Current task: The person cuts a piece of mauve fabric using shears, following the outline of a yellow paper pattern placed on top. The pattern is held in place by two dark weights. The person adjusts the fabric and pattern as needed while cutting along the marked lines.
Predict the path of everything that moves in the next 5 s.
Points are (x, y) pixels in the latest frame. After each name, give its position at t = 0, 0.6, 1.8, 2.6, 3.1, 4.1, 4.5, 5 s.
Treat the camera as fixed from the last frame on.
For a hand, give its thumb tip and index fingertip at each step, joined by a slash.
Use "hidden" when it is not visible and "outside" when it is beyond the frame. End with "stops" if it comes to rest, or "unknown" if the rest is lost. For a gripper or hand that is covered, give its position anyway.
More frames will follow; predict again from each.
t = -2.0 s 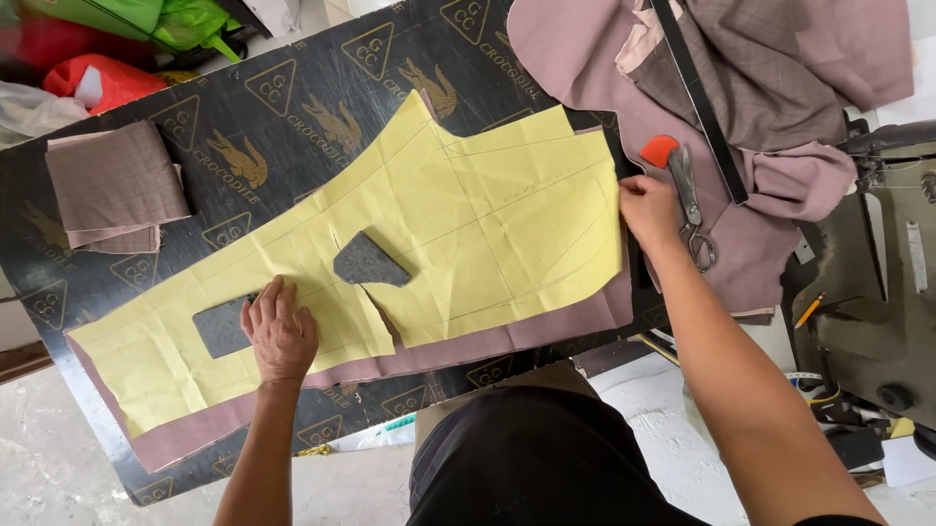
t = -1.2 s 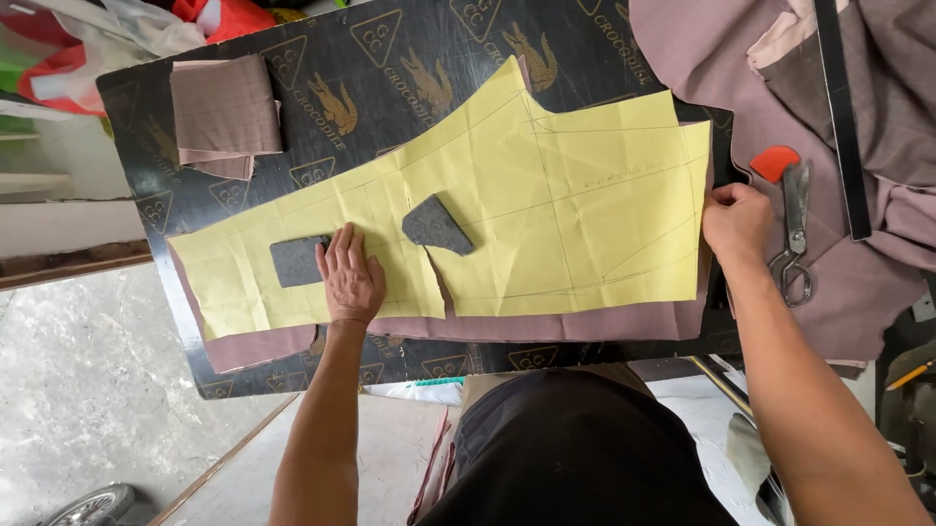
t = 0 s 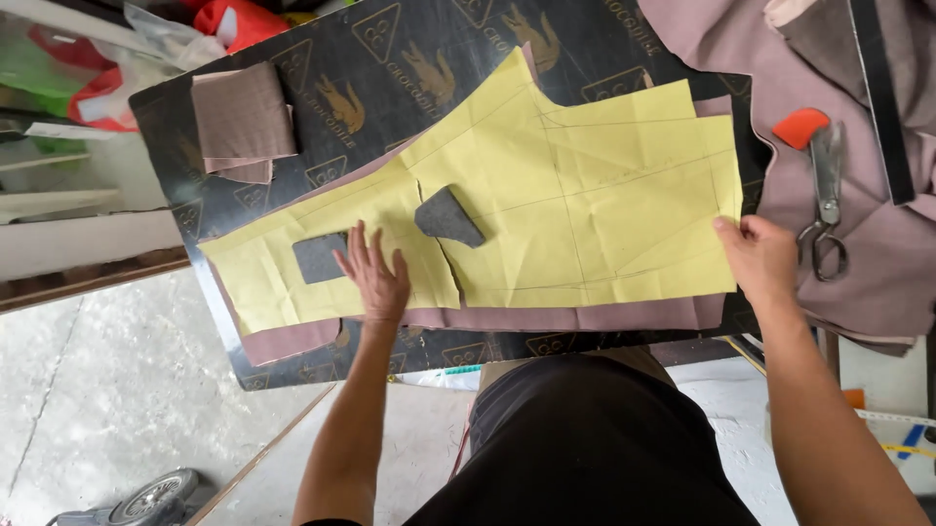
irregular dark stone weight: (446, 216) (446, 216) (446, 216) (446, 216) (446, 216) (427, 220) (369, 230) (362, 225)
left hand: (394, 249)/(379, 228) (716, 216)/(691, 195) (695, 277)/(695, 271) (347, 251)/(309, 238) (350, 252)/(310, 235) (460, 241)/(415, 204) (402, 227)/(366, 201) (454, 214)/(437, 181)
right hand: (719, 221)/(745, 254) (695, 250)/(696, 235) (741, 178)/(765, 143) (696, 197)/(738, 173) (698, 204)/(717, 214) (678, 238)/(727, 212) (735, 234)/(743, 231) (749, 244)/(747, 242)

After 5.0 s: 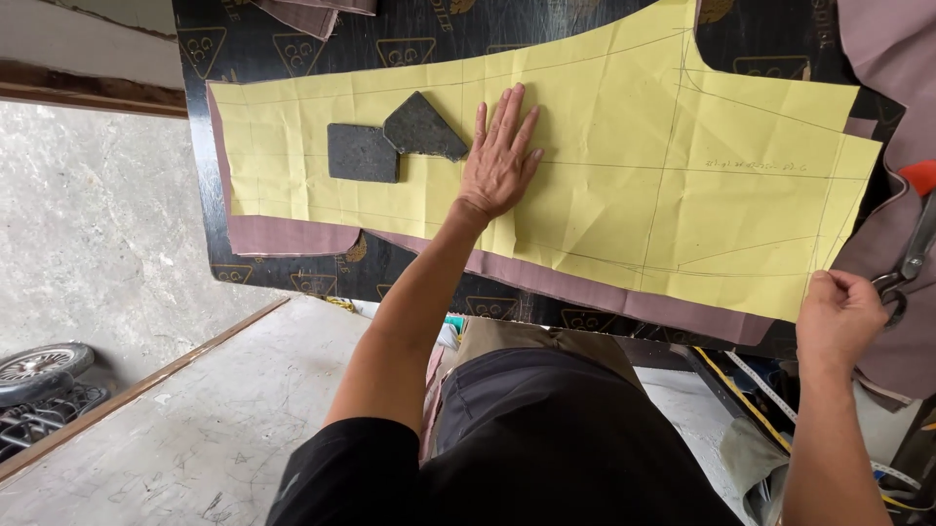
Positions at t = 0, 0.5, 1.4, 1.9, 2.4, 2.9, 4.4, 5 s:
left hand: (541, 150)/(537, 104) (528, 225)/(528, 182) (535, 227)/(534, 180) (540, 225)/(540, 176) (543, 226)/(542, 177) (543, 227)/(542, 180) (526, 230)/(524, 179) (445, 156)/(427, 94)
right hand: (825, 277)/(822, 275) (810, 272)/(809, 274) (743, 203)/(776, 177) (709, 165)/(763, 115) (919, 192)/(931, 159) (928, 162)/(933, 107) (521, 181)/(507, 157) (508, 202)/(501, 147)

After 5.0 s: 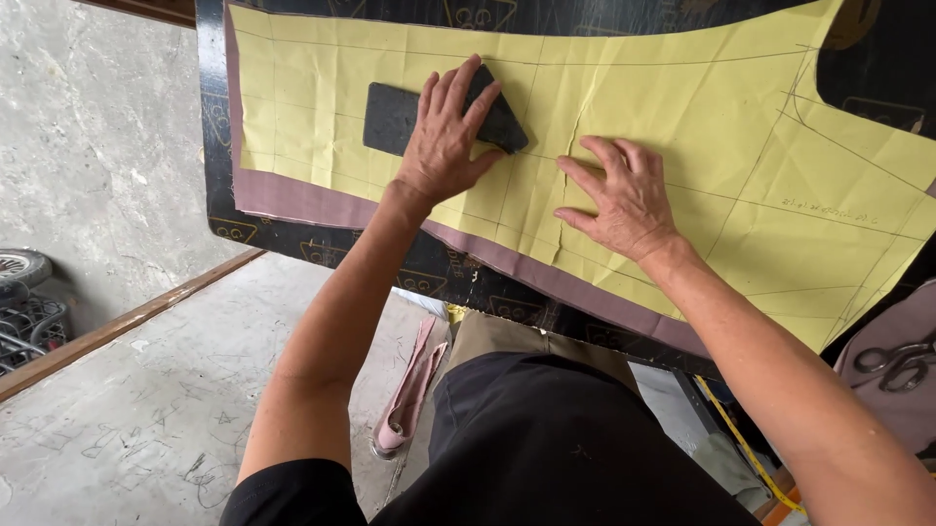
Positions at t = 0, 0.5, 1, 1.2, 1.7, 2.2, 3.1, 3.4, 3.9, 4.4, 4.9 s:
yellow paper trouser pattern: (592, 168) (592, 168) (592, 168) (592, 168) (564, 156) (580, 160) (585, 160) (585, 160) (599, 166) stops
irregular dark stone weight: (490, 111) (510, 195) (511, 213) (533, 218) (528, 214) (517, 219) (522, 220) (522, 220) (521, 213) (519, 203) (539, 157)
left hand: (501, 154)/(499, 84) (519, 228)/(518, 180) (559, 249)/(551, 185) (557, 248)/(559, 187) (567, 254)/(561, 185) (559, 254)/(554, 189) (563, 254)/(558, 190) (563, 255)/(559, 190) (558, 254)/(558, 183) (503, 224)/(535, 186) (532, 181)/(550, 131)
right hand: (560, 217)/(567, 156) (560, 213)/(561, 161) (665, 257)/(697, 219) (810, 320)/(853, 312) (824, 330)/(844, 333) (822, 316)/(830, 319) (829, 319)/(832, 326) (831, 321)/(835, 328) (599, 252)/(570, 213) (580, 250)/(562, 215) (581, 246)/(564, 217)

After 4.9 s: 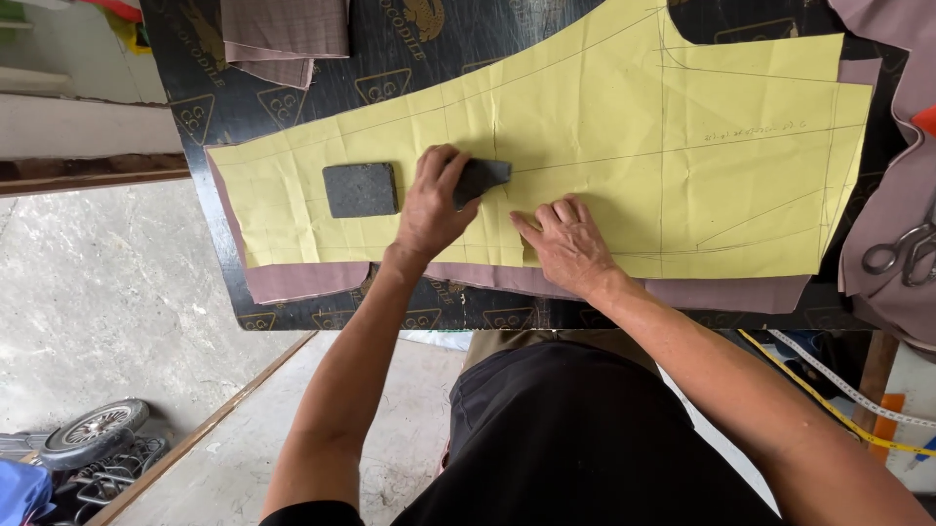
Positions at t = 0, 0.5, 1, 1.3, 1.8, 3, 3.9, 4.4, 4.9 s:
irregular dark stone weight: (475, 178) (510, 174) (503, 179) stops
left hand: (475, 200)/(470, 154) (516, 223)/(510, 173) (523, 272)/(527, 251) (540, 266)/(548, 244) (813, 233)/(829, 194) (882, 103)/(901, 68) (858, 109)/(877, 71) (866, 116)/(887, 76) (802, 105)/(824, 55)
right hand: (543, 242)/(518, 221) (550, 272)/(527, 251) (546, 303)/(529, 274) (618, 284)/(615, 259) (914, 250)/outside (856, 215)/(869, 179) (862, 239)/(866, 212) (862, 240)/(869, 210) (854, 244)/(861, 209)

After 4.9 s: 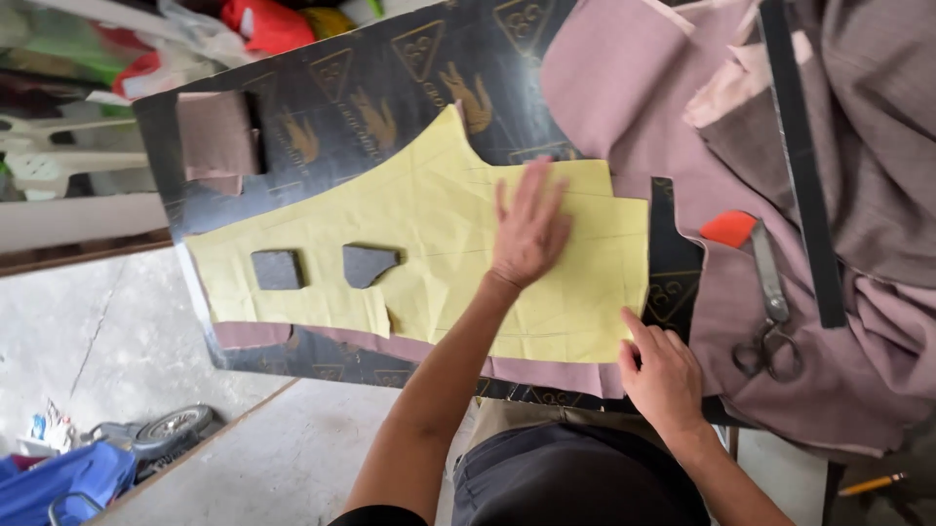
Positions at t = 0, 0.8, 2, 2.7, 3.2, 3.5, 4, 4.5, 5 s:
metal tailor's shears: (774, 305) (774, 305) (769, 267) (794, 333) (770, 317) (767, 306) (770, 306) (769, 301) (767, 299)
left hand: (567, 216)/(567, 178) (620, 283)/(632, 238) (620, 285)/(649, 263) (614, 275)/(643, 273) (621, 279)/(634, 274) (621, 282)/(641, 272) (616, 279)/(646, 266) stops
right hand: (628, 341)/(623, 310) (636, 334)/(648, 302) (754, 277)/(780, 251) (715, 297)/(725, 285) (675, 301)/(693, 293) (673, 298)/(689, 291) stops

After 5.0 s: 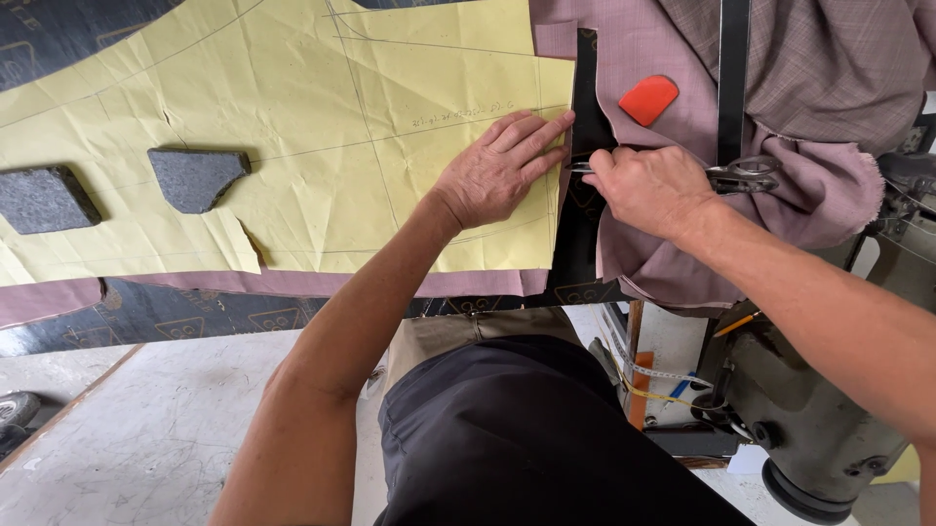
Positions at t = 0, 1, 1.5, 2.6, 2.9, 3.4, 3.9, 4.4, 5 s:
irregular dark stone weight: (196, 177) (196, 177) (196, 177) (196, 177) (196, 177) (214, 169) (390, 166) (458, 156) (430, 163)
left hand: (537, 167)/(568, 148) (557, 201)/(576, 136) (542, 217)/(563, 150) (106, 232)/(20, 172) (156, 210)/(108, 170) (233, 195)/(196, 146) (386, 175)/(388, 146) (450, 174)/(460, 122) (517, 339)/(521, 305)
right hand: (596, 176)/(615, 172) (644, 150)/(635, 125) (552, 225)/(549, 210) (558, 219)/(556, 200) (550, 222)/(552, 203) (534, 221)/(541, 213) (535, 228)/(541, 219) (541, 225)/(545, 204) (693, 223)/(708, 181)

